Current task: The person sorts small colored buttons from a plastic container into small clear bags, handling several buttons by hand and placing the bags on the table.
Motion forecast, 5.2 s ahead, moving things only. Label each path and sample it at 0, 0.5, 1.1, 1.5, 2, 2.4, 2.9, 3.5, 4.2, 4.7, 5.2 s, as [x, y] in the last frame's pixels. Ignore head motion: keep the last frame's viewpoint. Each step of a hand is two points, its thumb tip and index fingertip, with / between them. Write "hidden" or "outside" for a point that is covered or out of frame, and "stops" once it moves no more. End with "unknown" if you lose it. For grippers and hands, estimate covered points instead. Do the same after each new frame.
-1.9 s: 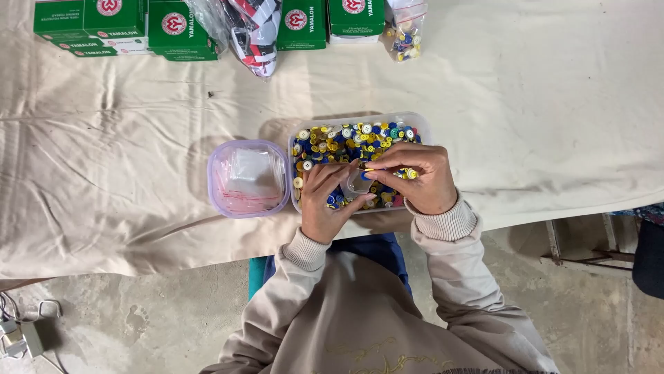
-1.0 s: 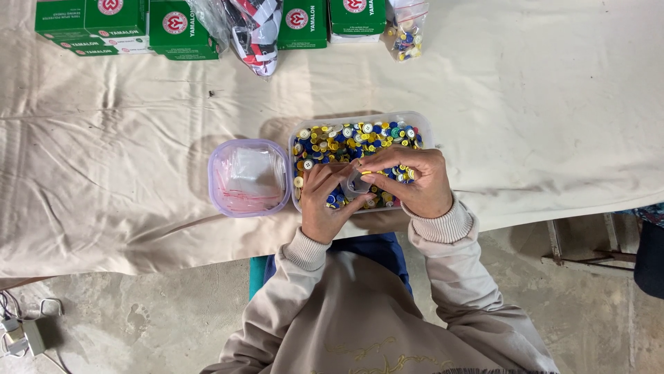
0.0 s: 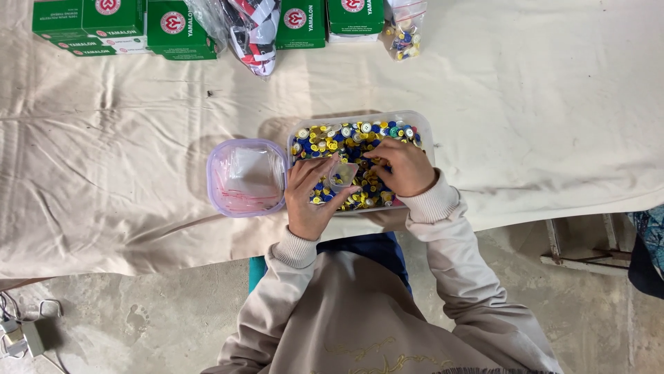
small clear zip bag: [341, 175] [344, 175] [355, 180] [354, 180] [349, 176] [348, 175] [349, 178] [355, 181] [353, 180] [346, 176] [341, 175]
yellow button: hidden hidden hidden hidden hidden hidden [382, 166] [366, 174] [362, 170] hidden hidden
left hand: [353, 183]/[336, 156] [354, 185]/[338, 156] [367, 190]/[353, 165] [363, 188]/[351, 164] [360, 186]/[345, 160] [358, 185]/[341, 158] [360, 186]/[345, 160] [370, 192]/[356, 164] [366, 190]/[351, 162] [358, 186]/[340, 157] [353, 183]/[336, 156]
right hand: [372, 166]/[369, 157] [369, 166]/[366, 159] [355, 179]/[359, 164] [361, 174]/[358, 161] [387, 154]/[379, 147] [374, 176]/[371, 165] [381, 166]/[380, 160] [364, 176]/[364, 171] [367, 177]/[365, 171] [371, 162]/[365, 154] [360, 166]/[360, 161]

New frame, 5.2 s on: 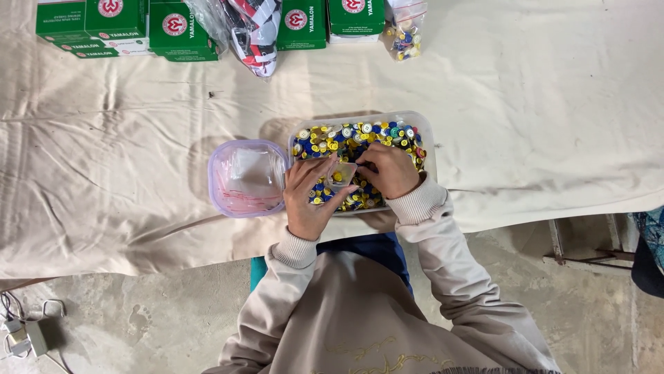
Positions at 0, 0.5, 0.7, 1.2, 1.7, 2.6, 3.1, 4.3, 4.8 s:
small clear zip bag: [340, 175] [350, 177] [355, 180] [352, 180] [352, 178] [342, 175] [350, 180] [337, 175] [340, 175]
blue and gold button: hidden [382, 151] [372, 164] [366, 175] hidden hidden hidden hidden hidden
left hand: [353, 183]/[335, 156] [361, 187]/[345, 159] [367, 191]/[351, 161] [364, 189]/[350, 162] [363, 188]/[348, 162] [353, 185]/[336, 159] [363, 190]/[347, 162] [351, 183]/[332, 157] [352, 185]/[333, 157]
right hand: [361, 166]/[360, 161] [377, 159]/[380, 151] [365, 168]/[368, 158] [360, 178]/[361, 171] [365, 171]/[357, 154] [367, 169]/[366, 160] [361, 178]/[359, 167] [367, 161]/[366, 151] [362, 163]/[361, 154]

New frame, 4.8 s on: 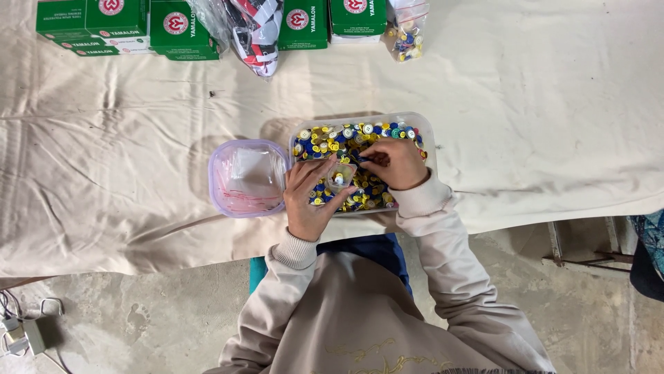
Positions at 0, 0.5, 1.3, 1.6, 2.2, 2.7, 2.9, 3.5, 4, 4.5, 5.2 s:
small clear zip bag: [340, 176] [350, 181] stops
blue and gold button: [362, 159] [366, 176] [360, 175] [356, 178] hidden hidden hidden hidden hidden hidden hidden
yellow button: hidden hidden hidden hidden hidden hidden [374, 168] [365, 179] hidden hidden hidden
left hand: [353, 185]/[334, 157] [363, 188]/[348, 161] [363, 189]/[349, 163] [364, 190]/[350, 162] [361, 189]/[345, 160] [362, 188]/[346, 161] [361, 189]/[345, 160] [368, 191]/[355, 164] stops
right hand: [362, 163]/[362, 154] [367, 182]/[361, 169] [360, 180]/[360, 162] [357, 179]/[357, 163] [366, 184]/[367, 173] [363, 179]/[366, 176] [375, 167]/[375, 164] [367, 180]/[365, 173] [371, 171]/[367, 153] [375, 175]/[376, 168] [379, 162]/[379, 150]

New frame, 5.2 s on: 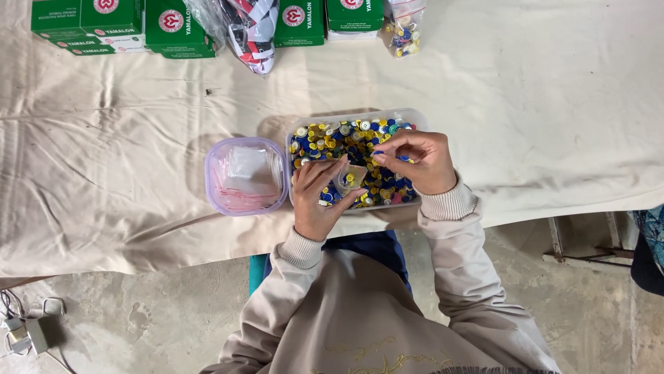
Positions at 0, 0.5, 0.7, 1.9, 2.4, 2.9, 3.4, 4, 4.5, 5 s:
small clear zip bag: [350, 178] [350, 177] [350, 177] [349, 180] [360, 172] [385, 142] [408, 106] [414, 30] [415, 13] [435, 3]
bunch of clear bags filled with buttons: [404, 30] [404, 30] [404, 30] [404, 30] [404, 30] [404, 30] [404, 30] [404, 30] [412, 3] outside
left hand: [361, 187]/[345, 161] [362, 187]/[345, 159] [362, 187]/[345, 160] [361, 190]/[344, 162] [375, 183]/[356, 140] [396, 151]/[394, 146] [334, 174]/[325, 137] [226, 192]/[220, 179] [228, 193]/[222, 181] [232, 190]/[227, 179]
right hand: [375, 158]/[375, 147] [369, 164]/[368, 153] [376, 163]/[375, 157] [375, 168]/[376, 160] [371, 167]/[369, 139] [387, 145]/[390, 120] [426, 97]/[420, 96] [408, 31]/[426, 16] [388, 21]/outside [412, 10]/outside

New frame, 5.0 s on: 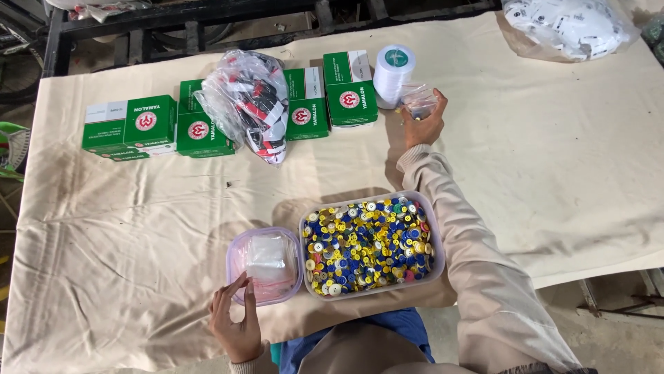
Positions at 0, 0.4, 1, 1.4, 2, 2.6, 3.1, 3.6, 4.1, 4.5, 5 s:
small clear zip bag: [419, 106] [418, 107] [405, 113] [416, 132] stops
small clear zip bag: hidden hidden hidden [256, 267] [344, 242] [348, 239] [362, 264] stops
bunch of clear bags filled with buttons: [416, 99] [415, 100] [399, 104] [413, 124] stops
left hand: [250, 286]/[245, 276] [250, 286]/[245, 276] [248, 269]/[229, 258] [231, 265]/[228, 267] [320, 276]/[332, 274] [331, 266]/[338, 264] [374, 279]/[368, 252] [373, 279]/[364, 255] [370, 273]/[364, 253] [366, 273]/[357, 250] [360, 268]/[358, 252]
right hand: [401, 107]/[433, 91] [395, 100]/[431, 95] [380, 119]/[438, 90] [446, 154]/[474, 136] [384, 254]/[377, 250] [374, 251]/[369, 248] [370, 274]/[366, 273] [373, 275]/[370, 270] [363, 277]/[365, 274] [370, 280]/[370, 274] [371, 275]/[373, 276]

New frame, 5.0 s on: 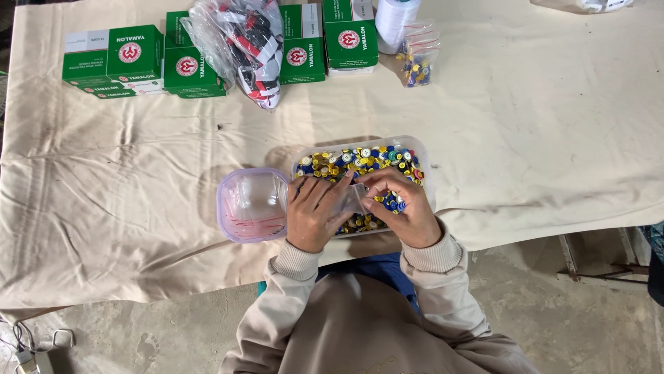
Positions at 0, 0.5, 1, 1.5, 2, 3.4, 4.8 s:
small clear zip bag: [351, 201] [352, 200] [350, 178] [347, 180] [356, 191] [349, 193] [359, 196]
left hand: [352, 195]/[351, 176] [343, 194]/[349, 182] [360, 192]/[352, 201] [366, 198]/[360, 207] [327, 188]/[321, 172] [360, 202]/[343, 175] [369, 205]/[354, 176]
right hand: [363, 198]/[365, 199] [366, 202]/[358, 197] [362, 182]/[358, 183] [362, 187]/[363, 183] [373, 198]/[377, 179] [411, 202]/[408, 196] [407, 171]/[401, 161]

